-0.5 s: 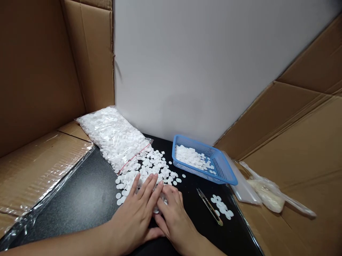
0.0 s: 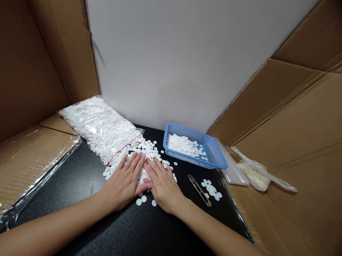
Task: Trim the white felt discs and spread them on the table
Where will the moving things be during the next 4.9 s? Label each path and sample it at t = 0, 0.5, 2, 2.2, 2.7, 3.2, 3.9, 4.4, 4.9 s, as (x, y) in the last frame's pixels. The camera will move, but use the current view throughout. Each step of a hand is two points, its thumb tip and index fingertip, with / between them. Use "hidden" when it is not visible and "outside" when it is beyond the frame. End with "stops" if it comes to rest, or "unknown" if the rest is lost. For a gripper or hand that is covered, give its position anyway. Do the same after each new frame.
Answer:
left hand: (151, 186)/(147, 157) (138, 192)/(147, 187) (140, 198)/(138, 209) (139, 211)/(138, 217) (138, 196)/(139, 201) (139, 213)/(138, 215) (144, 195)/(147, 199) (146, 197)/(145, 199) (140, 237)/(140, 240)
right hand: (146, 180)/(141, 163) (166, 191)/(157, 191) (158, 207)/(160, 213) (157, 214)/(160, 220) (152, 224)/(152, 232) (153, 206)/(153, 210) (151, 208)/(146, 209) (152, 208)/(149, 210) (160, 223)/(164, 226)

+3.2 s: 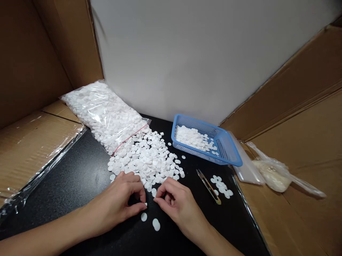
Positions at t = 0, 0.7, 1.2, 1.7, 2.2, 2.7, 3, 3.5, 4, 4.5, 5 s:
metal thread snips: (209, 186) (209, 186) (209, 186) (209, 186) (209, 186) (209, 186) (202, 174) (210, 186) stops
white felt disc: hidden hidden hidden hidden (160, 209) (170, 206) (169, 212) (165, 206) (174, 206) (171, 208) (221, 178)
left hand: (143, 204)/(142, 206) (149, 187)/(151, 190) (150, 189)/(149, 191) (144, 228)/(144, 231) (169, 217)/(167, 205) (178, 204)/(172, 206) (177, 210)/(173, 215) (172, 204)/(170, 206) (180, 205)/(173, 210) (174, 205)/(170, 214) (139, 169)/(142, 174)
right hand: (158, 198)/(158, 202) (156, 200)/(151, 200) (156, 200)/(154, 202) (165, 216)/(169, 220) (161, 207)/(162, 212) (202, 178)/(206, 174) (201, 179)/(202, 175) (196, 171)/(199, 180) (177, 209)/(179, 213) (175, 210)/(177, 221) (225, 175)/(227, 182)

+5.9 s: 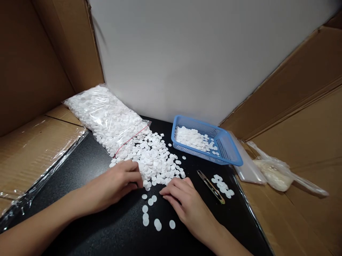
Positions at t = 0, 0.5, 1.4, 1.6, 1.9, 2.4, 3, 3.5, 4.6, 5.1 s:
left hand: (135, 184)/(140, 192) (137, 197)/(144, 196) (141, 178)/(145, 182) (141, 178)/(146, 181) (141, 179)/(146, 183) (141, 186)/(146, 185) (143, 185)/(145, 186) (140, 184)/(142, 189) (140, 186)/(142, 187) (138, 193)/(140, 189)
right hand: (167, 193)/(161, 197) (153, 201)/(154, 207) (162, 194)/(158, 200) (168, 190)/(155, 192) (162, 196)/(158, 201) (164, 183)/(158, 179) (162, 188)/(160, 195) (162, 197)/(159, 197) (164, 206)/(163, 211) (160, 207)/(150, 214)

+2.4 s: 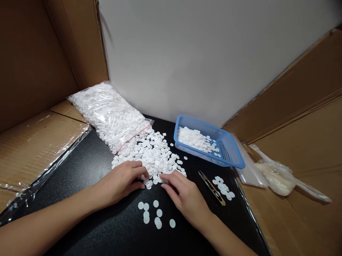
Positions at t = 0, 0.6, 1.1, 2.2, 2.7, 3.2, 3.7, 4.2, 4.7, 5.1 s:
left hand: (142, 184)/(147, 182) (145, 182)/(146, 184) (141, 181)/(143, 186) (142, 183)/(143, 184) (139, 190)/(141, 187) (140, 182)/(141, 189) (134, 186)/(136, 188) (135, 171)/(138, 177) (147, 189)/(144, 194) (144, 188)/(144, 195)
right hand: (165, 181)/(159, 177) (163, 186)/(161, 192) (162, 195)/(160, 195) (165, 204)/(163, 209) (161, 204)/(151, 211) (156, 188)/(153, 193) (156, 188)/(153, 193) (150, 184)/(151, 191) (167, 189)/(164, 195) (163, 197)/(157, 198)

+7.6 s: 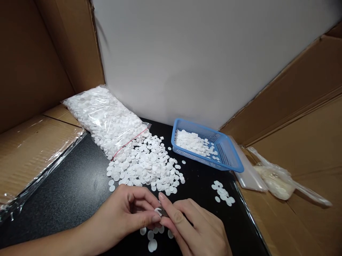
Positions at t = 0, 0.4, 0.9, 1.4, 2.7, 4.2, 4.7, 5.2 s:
metal thread snips: (164, 213) (164, 213) (163, 212) (163, 213) (204, 173) (209, 190) stops
white felt disc: (158, 211) (158, 211) (159, 212) (158, 214) (157, 221) (156, 216) (156, 214) (154, 210)
left hand: (165, 217)/(161, 218) (166, 217)/(162, 220) (165, 217)/(161, 218) (166, 219)/(160, 220) (162, 223)/(164, 226) (158, 216)/(156, 224) (158, 214)/(156, 223) (149, 210)/(153, 216)
right hand: (166, 217)/(157, 194) (167, 217)/(157, 193) (167, 216)/(157, 194) (166, 218)/(158, 196) (205, 173)/(201, 164) (184, 196)/(182, 214) (160, 216)/(163, 214) (170, 208)/(161, 216)

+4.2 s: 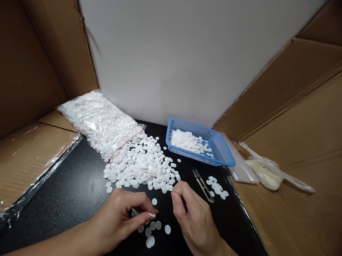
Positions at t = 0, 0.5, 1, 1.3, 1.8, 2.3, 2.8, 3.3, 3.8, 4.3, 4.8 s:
left hand: (153, 214)/(153, 221) (154, 212)/(152, 220) (145, 209)/(149, 215) (149, 205)/(150, 214) (142, 191)/(143, 204) (127, 192)/(129, 200) (135, 203)/(139, 212) (139, 202)/(149, 207) (141, 192)/(148, 194) (148, 195)/(147, 206) (152, 199)/(154, 206)
right hand: (177, 192)/(176, 210) (155, 213)/(158, 211) (165, 205)/(156, 213) (159, 205)/(157, 216) (162, 206)/(161, 220) (157, 208)/(156, 217) (161, 203)/(154, 204) (163, 199)/(159, 201) (159, 202)/(153, 202) (167, 205)/(166, 211) (164, 200)/(157, 200)

